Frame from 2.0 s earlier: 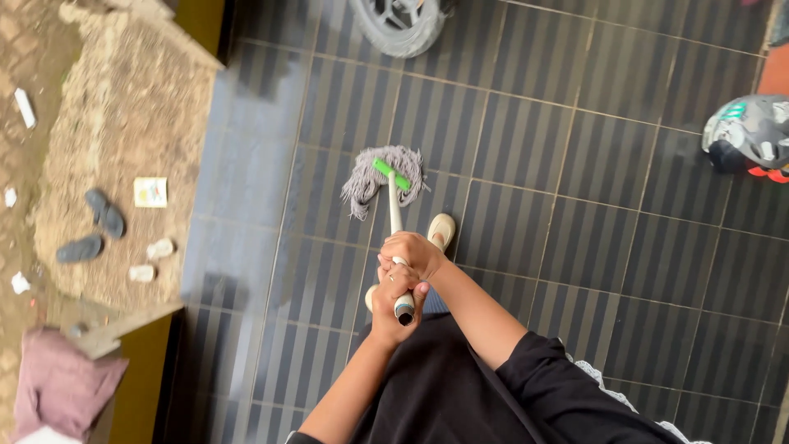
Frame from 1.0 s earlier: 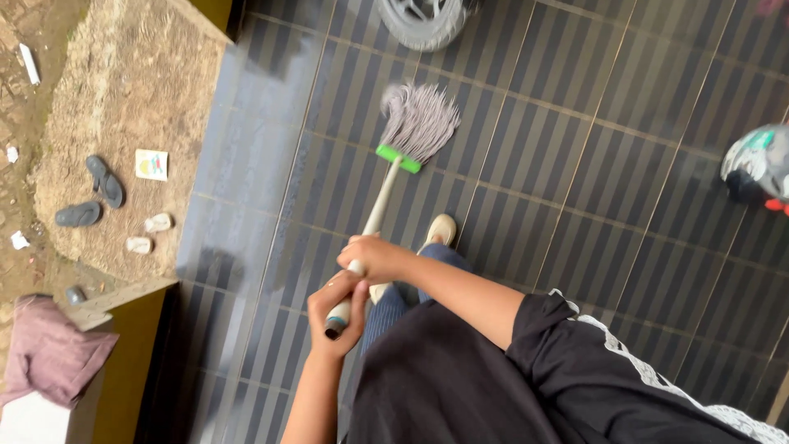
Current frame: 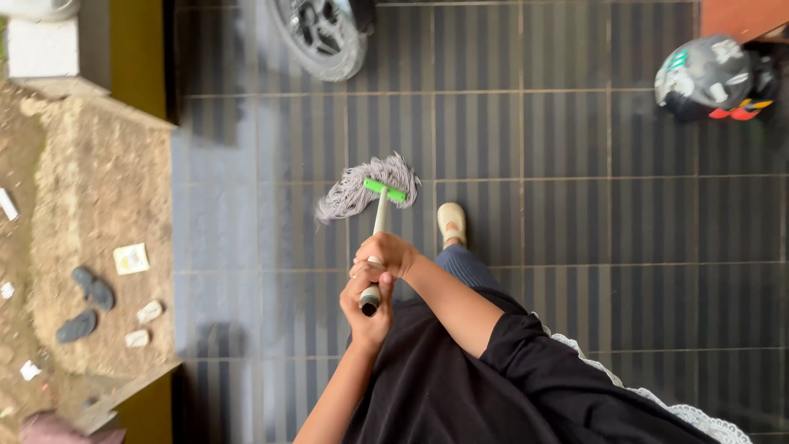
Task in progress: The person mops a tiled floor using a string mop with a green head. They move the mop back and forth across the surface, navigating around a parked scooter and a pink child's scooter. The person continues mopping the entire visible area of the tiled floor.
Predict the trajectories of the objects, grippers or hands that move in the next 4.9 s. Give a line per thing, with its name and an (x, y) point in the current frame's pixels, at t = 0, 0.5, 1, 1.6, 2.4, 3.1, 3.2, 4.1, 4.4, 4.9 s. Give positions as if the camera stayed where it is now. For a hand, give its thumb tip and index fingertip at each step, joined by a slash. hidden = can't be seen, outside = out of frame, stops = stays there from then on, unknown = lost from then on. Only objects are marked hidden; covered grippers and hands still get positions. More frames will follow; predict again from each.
string mop with green head: (385, 194) (532, 67) (624, 45) (439, 136) (646, 72) (732, 52) (700, 66) (524, 197) (641, 152) outside
left hand: (389, 270)/(390, 287) (584, 129)/(573, 142) (601, 110)/(586, 124) (423, 248)/(427, 257) (665, 147)/(653, 167) (719, 136)/(701, 150) (690, 153)/(675, 170) (608, 287)/(601, 301) (744, 231)/(727, 244) outside
right hand: (360, 275)/(372, 268) (506, 165)/(513, 163) (540, 136)/(551, 137) (401, 271)/(408, 262) (568, 180)/(563, 188) (630, 152)/(641, 153) (604, 172)/(613, 170) (510, 291)/(514, 295) (596, 243)/(598, 245) (742, 188)/(736, 199)

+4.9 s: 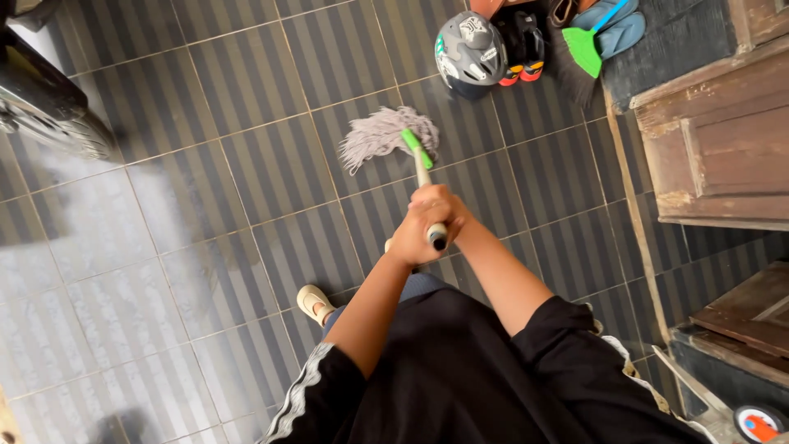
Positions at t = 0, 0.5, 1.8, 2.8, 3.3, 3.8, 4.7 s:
string mop with green head: (418, 153) (385, 184) (243, 314) (225, 346) (235, 346) (214, 375) (251, 321)
left hand: (457, 221)/(441, 232) (365, 277)/(355, 300) (259, 372)/(254, 386) outside/(232, 424) (280, 355)/(275, 370) outside/(233, 424) (275, 363)/(279, 356)
right hand: (408, 214)/(414, 221) (353, 265)/(370, 263) (270, 347)/(254, 341) outside outside outside (222, 428)/(243, 426)

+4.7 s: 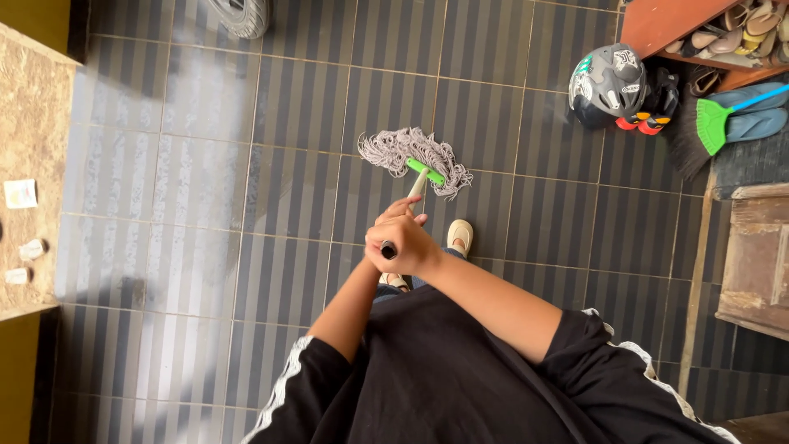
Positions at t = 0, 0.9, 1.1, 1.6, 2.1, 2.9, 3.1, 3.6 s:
string mop with green head: (424, 174) (317, 176) (396, 150) (616, 114) (761, 120) (608, 35) (482, 18) (397, 24)
left hand: (409, 229)/(416, 225) (334, 237)/(334, 244) (351, 231)/(363, 234) (573, 167)/(565, 170) (692, 180)/(687, 176) (555, 115)/(541, 121) (455, 114)/(448, 124) (405, 126)/(404, 127)
right hand: (366, 250)/(387, 256) (295, 293)/(312, 293) (339, 242)/(358, 247) (544, 158)/(561, 173) (671, 152)/(676, 163) (529, 109)/(539, 121) (423, 134)/(440, 139) (396, 138)/(408, 138)

